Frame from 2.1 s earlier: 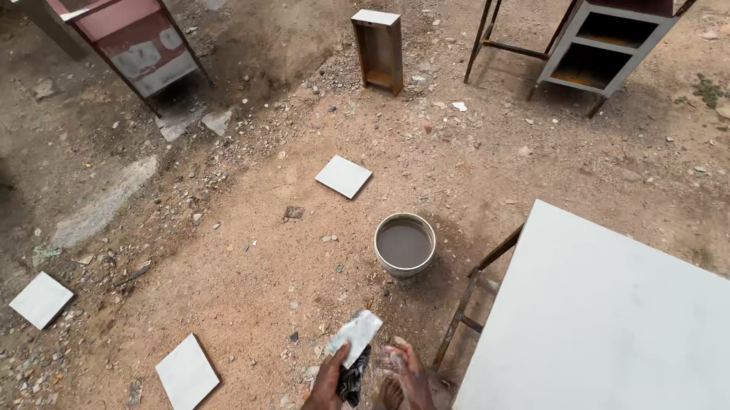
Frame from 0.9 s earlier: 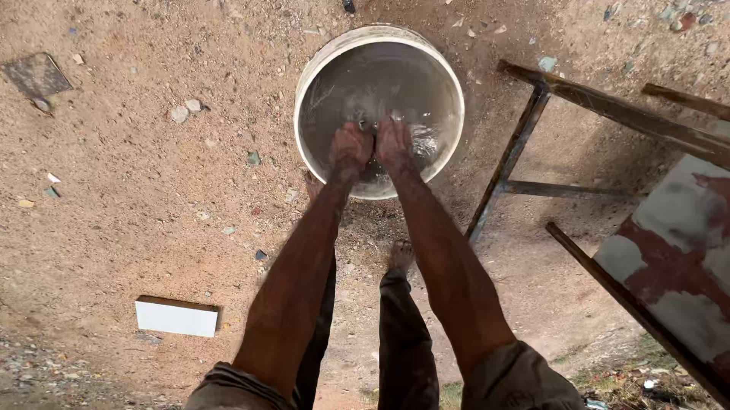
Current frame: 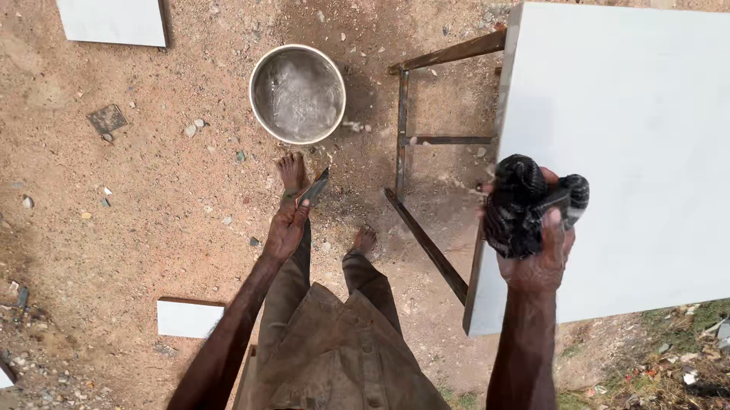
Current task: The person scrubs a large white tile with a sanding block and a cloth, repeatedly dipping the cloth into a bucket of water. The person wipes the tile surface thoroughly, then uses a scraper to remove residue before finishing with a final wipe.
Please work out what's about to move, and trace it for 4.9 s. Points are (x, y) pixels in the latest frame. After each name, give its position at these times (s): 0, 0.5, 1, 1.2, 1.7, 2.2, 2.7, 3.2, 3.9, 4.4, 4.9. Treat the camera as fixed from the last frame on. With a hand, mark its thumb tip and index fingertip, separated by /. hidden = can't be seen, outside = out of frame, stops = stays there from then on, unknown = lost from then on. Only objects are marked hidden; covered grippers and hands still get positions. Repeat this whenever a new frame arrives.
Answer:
dark striped cloth: (529, 205) (509, 76) (508, 39) (485, 128) (470, 327) (463, 255) (575, 260) (706, 246) outside (508, 232) (358, 192)
grey sandpaper pad with orange backing: (314, 188) (341, 261) (315, 256) (318, 254) (362, 288) (372, 298) (379, 275) (372, 266) (362, 253) (357, 254) (266, 321)
left hand: (306, 204)/(310, 200) (335, 269)/(340, 266) (308, 266)/(315, 266) (313, 267)/(319, 271) (357, 303)/(356, 295) (365, 314)/(371, 300) (369, 292)/(371, 279) (395, 220)/(391, 216) (367, 265)/(365, 257) (351, 274)/(351, 259) (262, 335)/(263, 321)
right hand: (532, 207)/(525, 176) (487, 108)/(499, 59) (524, 83)/(534, 55) (506, 156)/(511, 129) (473, 336)/(457, 317) (442, 264)/(456, 247) (578, 267)/(596, 248) (716, 252)/outside outside (493, 248)/(515, 231) (352, 188)/(360, 166)

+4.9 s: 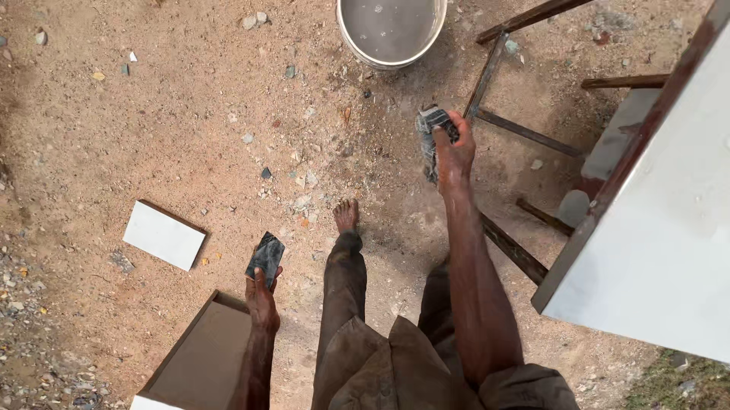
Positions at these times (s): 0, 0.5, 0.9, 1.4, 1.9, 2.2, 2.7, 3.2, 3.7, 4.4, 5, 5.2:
dark striped cloth: (436, 139) (394, 21) (401, 37) (626, 216) outside outside outside (622, 62) outside outside outside outside
grey sandpaper pad with orange backing: (266, 259) (282, 276) (294, 289) (373, 194) (489, 192) (438, 188) (458, 178) (477, 179) (449, 189) (448, 173) (464, 188) (434, 187)
left hand: (258, 271)/(260, 259) (324, 221)/(330, 224) (298, 246)/(303, 246) (358, 214)/(364, 204) (484, 207)/(481, 201) (444, 197)/(436, 185) (468, 186)/(453, 172) (476, 199)/(461, 184) (452, 204)/(443, 194) (457, 189)/(428, 172) (467, 205)/(448, 179) (441, 204)/(425, 189)
right hand: (434, 130)/(448, 112) (385, 18)/outside (416, 10)/(406, 8) (641, 229)/(665, 189) (714, 227)/outside outside outside (586, 100)/(641, 55) outside outside (709, 52)/outside outside

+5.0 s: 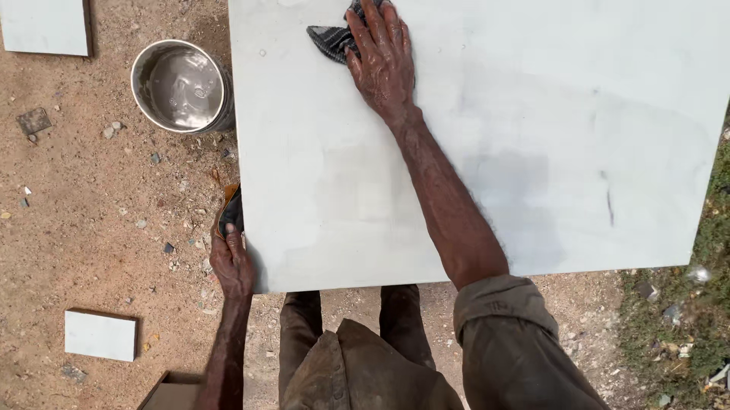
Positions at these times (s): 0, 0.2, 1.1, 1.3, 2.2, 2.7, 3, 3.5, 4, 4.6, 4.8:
dark striped cloth: (348, 34) (562, 56) (360, 110) (251, 49) outside (679, 66) (640, 225) (506, 283) (241, 277) (204, 96) (209, 93)
grey sandpaper pad with orange backing: (232, 213) (202, 221) (236, 205) (251, 206) (188, 225) (178, 221) (173, 219) (202, 201) (160, 331) (186, 346) (208, 335)
left hand: (228, 227)/(222, 210) (205, 234)/(203, 224) (232, 220)/(224, 203) (247, 223)/(243, 206) (216, 220)/(209, 206) unknown
right hand: (349, 52)/(352, 12) (557, 60)/(581, 34) (365, 133)/(352, 103) (241, 86)/(214, 42) outside (677, 76)/(708, 64) (641, 232)/(666, 223) (504, 275)/(507, 262) (224, 258)/(241, 246) (194, 101)/(205, 86) (202, 94)/(208, 77)

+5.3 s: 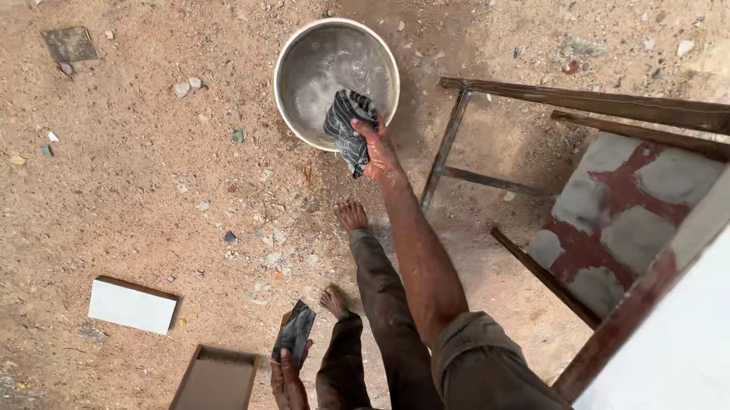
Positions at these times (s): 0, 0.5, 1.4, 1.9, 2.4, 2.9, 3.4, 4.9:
dark striped cloth: (351, 128) (530, 387) (723, 368) (623, 356) (489, 340) outside (650, 334) outside
grey sandpaper pad with orange backing: (294, 333) (318, 334) (399, 317) (373, 318) (416, 298) (368, 334) (401, 311) (429, 319)
left hand: (279, 345)/(285, 332) (297, 364)/(305, 329) (393, 339)/(388, 316) (378, 337)/(363, 309) (406, 323)/(404, 300) (375, 346)/(365, 325) (403, 337)/(388, 302) (424, 345)/(421, 316)
right hand: (351, 118)/(354, 98) outside/(558, 371) (711, 371)/outside unknown

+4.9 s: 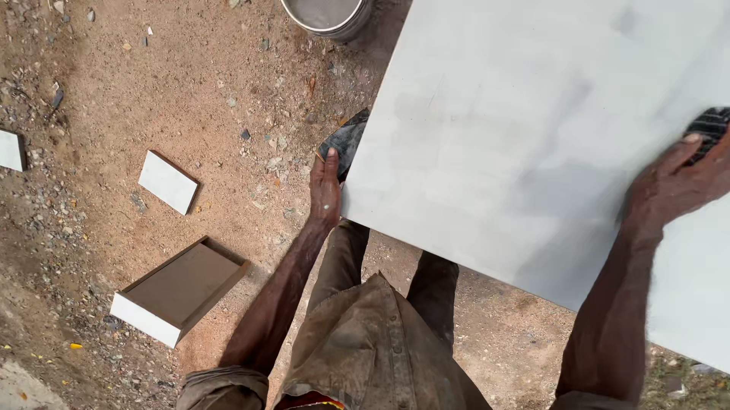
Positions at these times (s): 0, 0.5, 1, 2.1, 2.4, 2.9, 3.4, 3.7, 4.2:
dark striped cloth: (709, 131) (342, 167) (399, 98) outside (415, 50) outside outside outside outside
grey sandpaper pad with orange backing: (344, 141) (337, 141) (323, 140) (308, 137) (331, 140) (297, 142) (285, 140) (294, 144) (347, 145)
left hand: (331, 152)/(343, 146) (317, 154)/(333, 152) (306, 152)/(317, 145) (301, 149)/(299, 140) (318, 157)/(324, 152) (294, 161)/(295, 164) (284, 158)/(288, 154) (294, 154)/(298, 153) (329, 159)/(341, 155)
right hand: (649, 122)/(679, 95) (341, 190)/(327, 171) (372, 128)/(376, 93) (715, 172)/outside (386, 76)/(388, 32) outside outside outside outside

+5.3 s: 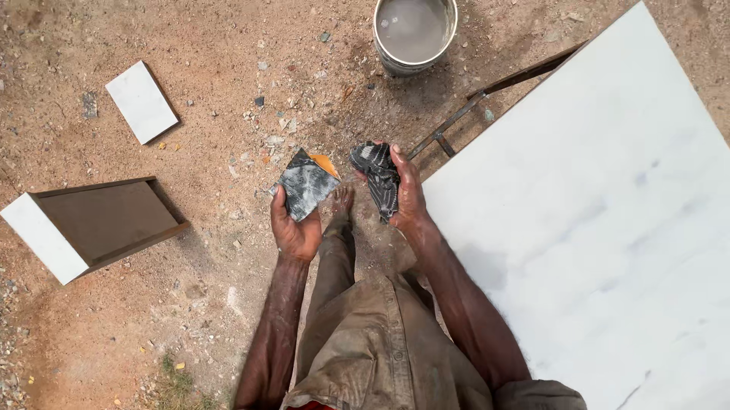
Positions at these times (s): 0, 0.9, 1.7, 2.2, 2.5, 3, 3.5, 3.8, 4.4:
dark striped cloth: (378, 175) (430, 77) (459, 13) outside outside (427, 4) outside outside outside
grey sandpaper pad with orange backing: (307, 183) (456, 30) (324, 30) (320, 9) outside outside outside outside outside
left hand: (278, 186)/(296, 164) (423, 30)/(437, 45) (304, 27)/(319, 51) (297, 7)/(310, 31) outside outside/(380, 6) outside outside outside
right hand: (395, 152)/(374, 146) (455, 36)/(440, 29) outside/(460, 2) outside outside outside outside outside outside

